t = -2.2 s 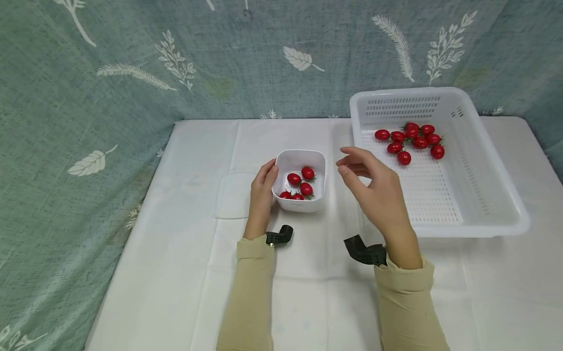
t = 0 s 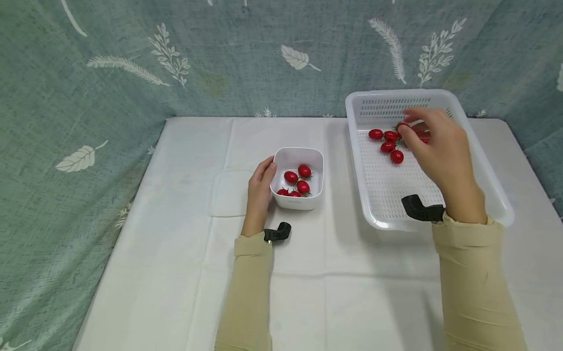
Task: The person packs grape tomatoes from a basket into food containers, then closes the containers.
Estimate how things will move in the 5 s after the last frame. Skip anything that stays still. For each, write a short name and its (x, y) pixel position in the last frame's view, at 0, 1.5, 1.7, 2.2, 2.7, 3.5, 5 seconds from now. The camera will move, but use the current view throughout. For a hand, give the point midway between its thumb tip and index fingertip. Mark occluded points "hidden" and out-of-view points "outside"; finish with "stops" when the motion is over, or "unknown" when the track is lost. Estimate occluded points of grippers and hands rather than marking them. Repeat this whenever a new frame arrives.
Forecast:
red grape tomato: (397, 157) (397, 157) (395, 161) (396, 158) (399, 157) (394, 143) (366, 154)
right hand: (391, 121) (384, 152) (385, 155) (383, 158) (386, 159) (379, 144) (349, 148)

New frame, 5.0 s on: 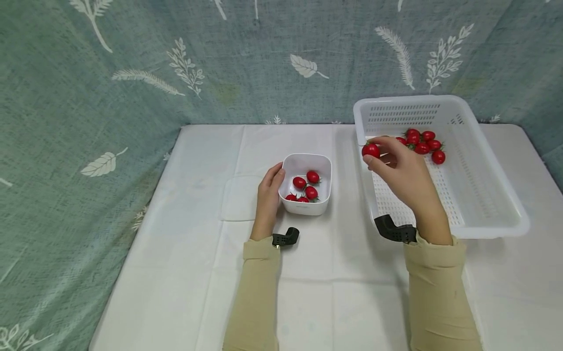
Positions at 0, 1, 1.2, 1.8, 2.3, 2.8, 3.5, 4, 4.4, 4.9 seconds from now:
red grape tomato: (371, 151) (347, 167) (338, 172) (320, 182) (314, 187) (311, 189) (314, 191) (315, 201) stops
right hand: (356, 149) (332, 167) (323, 172) (305, 182) (301, 185) (300, 188) (301, 187) (311, 178) (328, 170) (356, 161)

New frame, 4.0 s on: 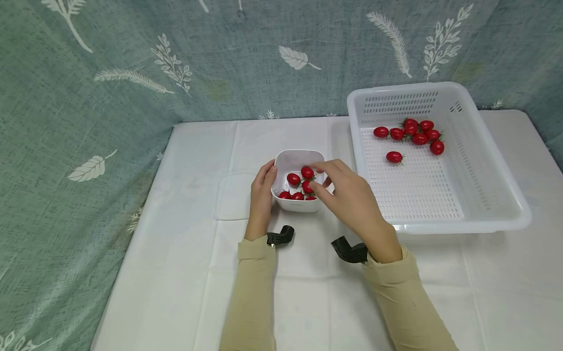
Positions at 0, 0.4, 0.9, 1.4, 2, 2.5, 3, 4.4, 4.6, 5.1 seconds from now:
right hand: (301, 177) (318, 168) (347, 158) (375, 149) (395, 143) (403, 139) (393, 134) (382, 157) (382, 158) (379, 160)

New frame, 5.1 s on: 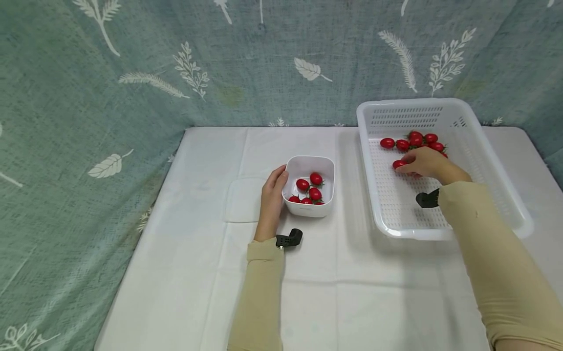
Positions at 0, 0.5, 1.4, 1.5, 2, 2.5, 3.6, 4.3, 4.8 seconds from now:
red grape tomato: (399, 166) (398, 166) (398, 153) (399, 149) (398, 139) (388, 136) (359, 155) (339, 168) (327, 178)
right hand: (386, 168) (385, 171) (382, 158) (383, 156) (382, 143) (372, 137) (344, 155) (324, 167) (313, 179)

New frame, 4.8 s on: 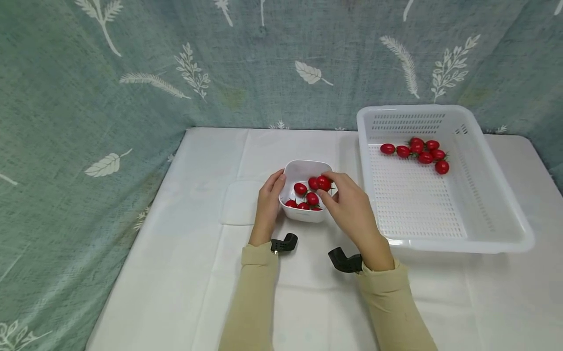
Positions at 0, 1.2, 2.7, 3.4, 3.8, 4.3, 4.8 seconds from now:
red grape tomato: (324, 183) (322, 191) stops
right hand: (310, 183) (309, 187) (297, 189) (325, 173) (365, 159) (386, 158) (393, 146)

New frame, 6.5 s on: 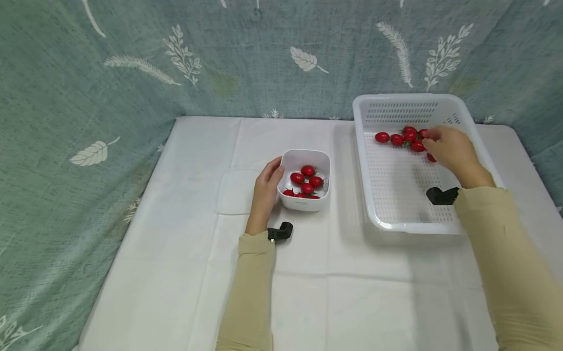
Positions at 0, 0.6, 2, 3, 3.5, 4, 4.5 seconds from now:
red grape tomato: (432, 157) hidden (428, 161) (432, 143) (431, 142) (425, 146) (400, 154)
right hand: (412, 138) (412, 152) (409, 165) (411, 141) (413, 140) (405, 145) (379, 153)

